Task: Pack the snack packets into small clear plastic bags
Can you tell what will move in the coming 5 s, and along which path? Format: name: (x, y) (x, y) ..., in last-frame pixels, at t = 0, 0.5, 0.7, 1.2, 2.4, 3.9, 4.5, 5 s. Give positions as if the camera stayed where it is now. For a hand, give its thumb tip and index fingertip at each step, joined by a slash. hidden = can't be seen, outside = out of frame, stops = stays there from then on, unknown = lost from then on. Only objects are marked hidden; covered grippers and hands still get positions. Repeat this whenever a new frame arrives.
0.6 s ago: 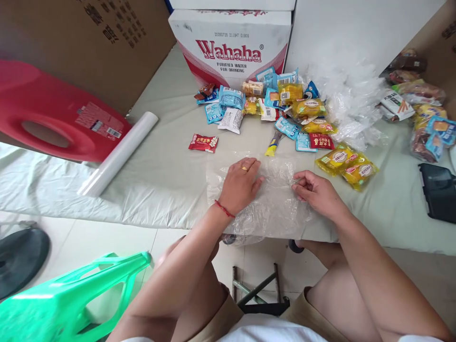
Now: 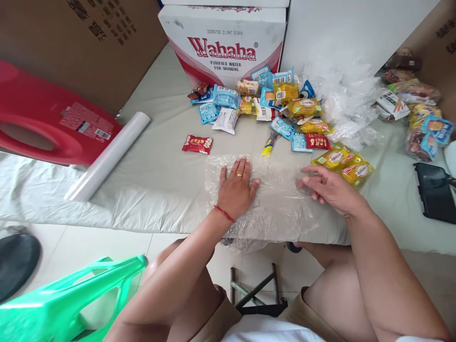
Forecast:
clear plastic wrap sheet: (262, 201) (259, 199) (260, 201) (268, 201) (231, 187) stops
tan snack packet: (248, 87) (248, 87) (248, 87) (248, 87) (248, 87) (254, 179) stops
light blue snack packet: (284, 128) (284, 128) (284, 128) (284, 128) (284, 128) (284, 128) (281, 123) (273, 170)
left hand: (257, 180)/(251, 162) (254, 176)/(248, 160) (255, 177)/(248, 159) (255, 179)/(250, 161) (253, 170)/(254, 155) (238, 164)/(253, 152) (242, 161)/(252, 158) (236, 151)/(245, 151)
right hand: (300, 182)/(300, 173) (301, 196)/(303, 174) (311, 216)/(301, 193) (291, 161)/(290, 163) (245, 109)/(244, 112) (261, 190)/(253, 174) (282, 130)/(285, 126) (267, 174)/(256, 163)

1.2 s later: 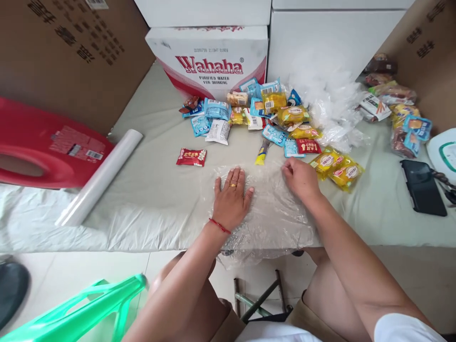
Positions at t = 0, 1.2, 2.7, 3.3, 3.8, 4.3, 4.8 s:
clear plastic wrap sheet: (264, 211) (226, 201) (226, 201) (226, 201) (226, 201) (226, 201) (240, 205)
tan snack packet: (237, 98) (237, 98) (249, 188) (250, 188) (250, 188) hidden hidden
light blue snack packet: (275, 135) (275, 135) (275, 135) (272, 130) (267, 179) (250, 183) (251, 188)
left hand: (251, 187)/(245, 170) (248, 178)/(249, 163) (233, 174)/(247, 160) (237, 171)/(247, 166) (230, 161)/(239, 160) (247, 181)/(242, 170) (250, 181)/(239, 167)
right hand: (284, 167)/(284, 169) (237, 120)/(235, 122) (257, 198)/(249, 183) (273, 137)/(276, 132) (262, 183)/(250, 173) (248, 205)/(238, 194) (256, 156)/(256, 150)

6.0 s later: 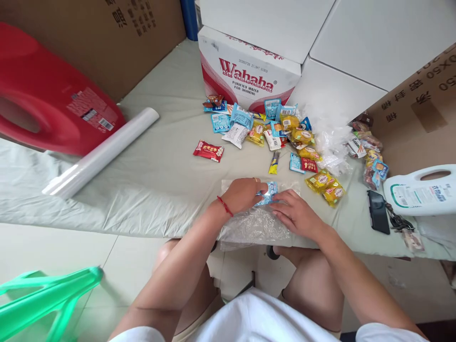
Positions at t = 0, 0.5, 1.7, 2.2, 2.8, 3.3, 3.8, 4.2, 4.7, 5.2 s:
clear plastic wrap sheet: (258, 213) (264, 211) (252, 189) (257, 192) (267, 195) (272, 194) (249, 191) (255, 193) (266, 188) (267, 188)
light blue snack packet: (266, 193) (270, 194) (262, 190) (267, 192) (270, 193) (270, 193) (255, 192) (264, 188) (268, 186) (268, 188)
left hand: (261, 197)/(264, 198) (262, 199)/(269, 203) (232, 178)/(234, 175) (263, 197)/(272, 195) (262, 197)/(274, 191) (261, 199)/(277, 193) (245, 189)/(248, 177) (235, 190)/(237, 190) (260, 179)/(257, 178) (271, 198)/(281, 194)
right hand: (275, 215)/(266, 210) (277, 237)/(268, 233) (265, 180)/(261, 183) (266, 180)/(264, 184) (284, 190)/(279, 186) (290, 187)/(299, 188) (259, 185)/(253, 187) (253, 203)/(249, 193) (257, 210)/(249, 207) (299, 192)/(289, 190)

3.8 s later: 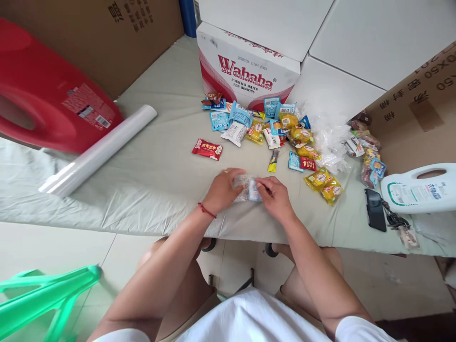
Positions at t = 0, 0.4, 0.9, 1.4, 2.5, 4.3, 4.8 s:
clear plastic wrap sheet: (249, 189) (252, 191) (266, 186) (274, 183) (283, 176) (357, 160) (357, 161)
tan snack packet: hidden hidden hidden hidden (280, 176) (357, 159) (357, 160)
light blue snack packet: (254, 190) (263, 186) (267, 184) (267, 186) (284, 171) hidden hidden
left hand: (244, 187)/(247, 175) (235, 187)/(236, 187) (259, 177)/(256, 176) (270, 196)/(280, 191) (253, 176)/(252, 174) (274, 195)/(272, 199) (274, 196)/(273, 200)
right hand: (258, 183)/(253, 185) (252, 201)/(248, 191) (256, 208)/(248, 204) (297, 190)/(288, 188) (284, 184)/(282, 178) (364, 153)/(360, 155) (313, 161)/(318, 157)

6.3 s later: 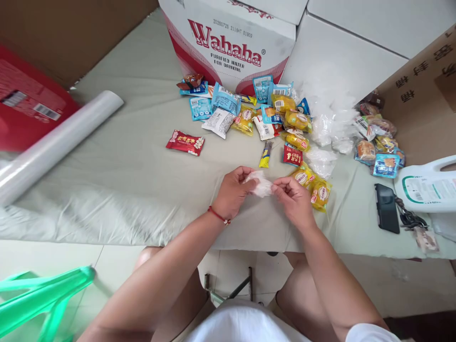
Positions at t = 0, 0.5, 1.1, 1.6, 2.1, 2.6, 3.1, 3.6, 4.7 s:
clear plastic wrap sheet: (260, 183) (272, 179) (274, 178) (271, 178) (269, 182) (274, 175) (272, 173) (246, 175) (242, 183)
left hand: (264, 179)/(256, 173) (278, 188)/(268, 176) (271, 178)/(262, 181) (258, 169)/(250, 173) (276, 181)/(265, 183) (246, 159)/(242, 165) (250, 168)/(252, 172) (200, 160)/(196, 159) unknown
right hand: (273, 185)/(274, 185) (279, 190)/(276, 190) (283, 182)/(284, 183) (289, 183)/(297, 169) (273, 184)/(271, 185) (298, 169)/(297, 173) (287, 176)/(290, 169) (286, 180)/(287, 178) (285, 175)/(288, 176)

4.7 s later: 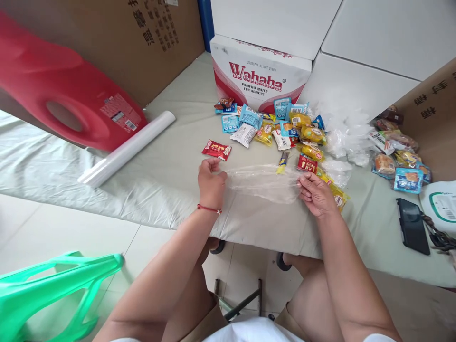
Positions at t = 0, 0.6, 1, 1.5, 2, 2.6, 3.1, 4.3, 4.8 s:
clear plastic wrap sheet: (262, 182) (264, 188) (268, 197) (269, 205) (265, 195) (256, 197) stops
light blue snack packet: (251, 117) (251, 117) (251, 117) (251, 117) (251, 117) (251, 117) (251, 117) (282, 160) (260, 195)
right hand: (300, 179)/(303, 181) (300, 186)/(301, 187) (308, 193)/(310, 195) (303, 201)/(306, 210) (281, 199)/(278, 183) (289, 144)/(287, 141) (285, 147)/(284, 140) (288, 165)/(281, 161) (280, 186)/(275, 175)

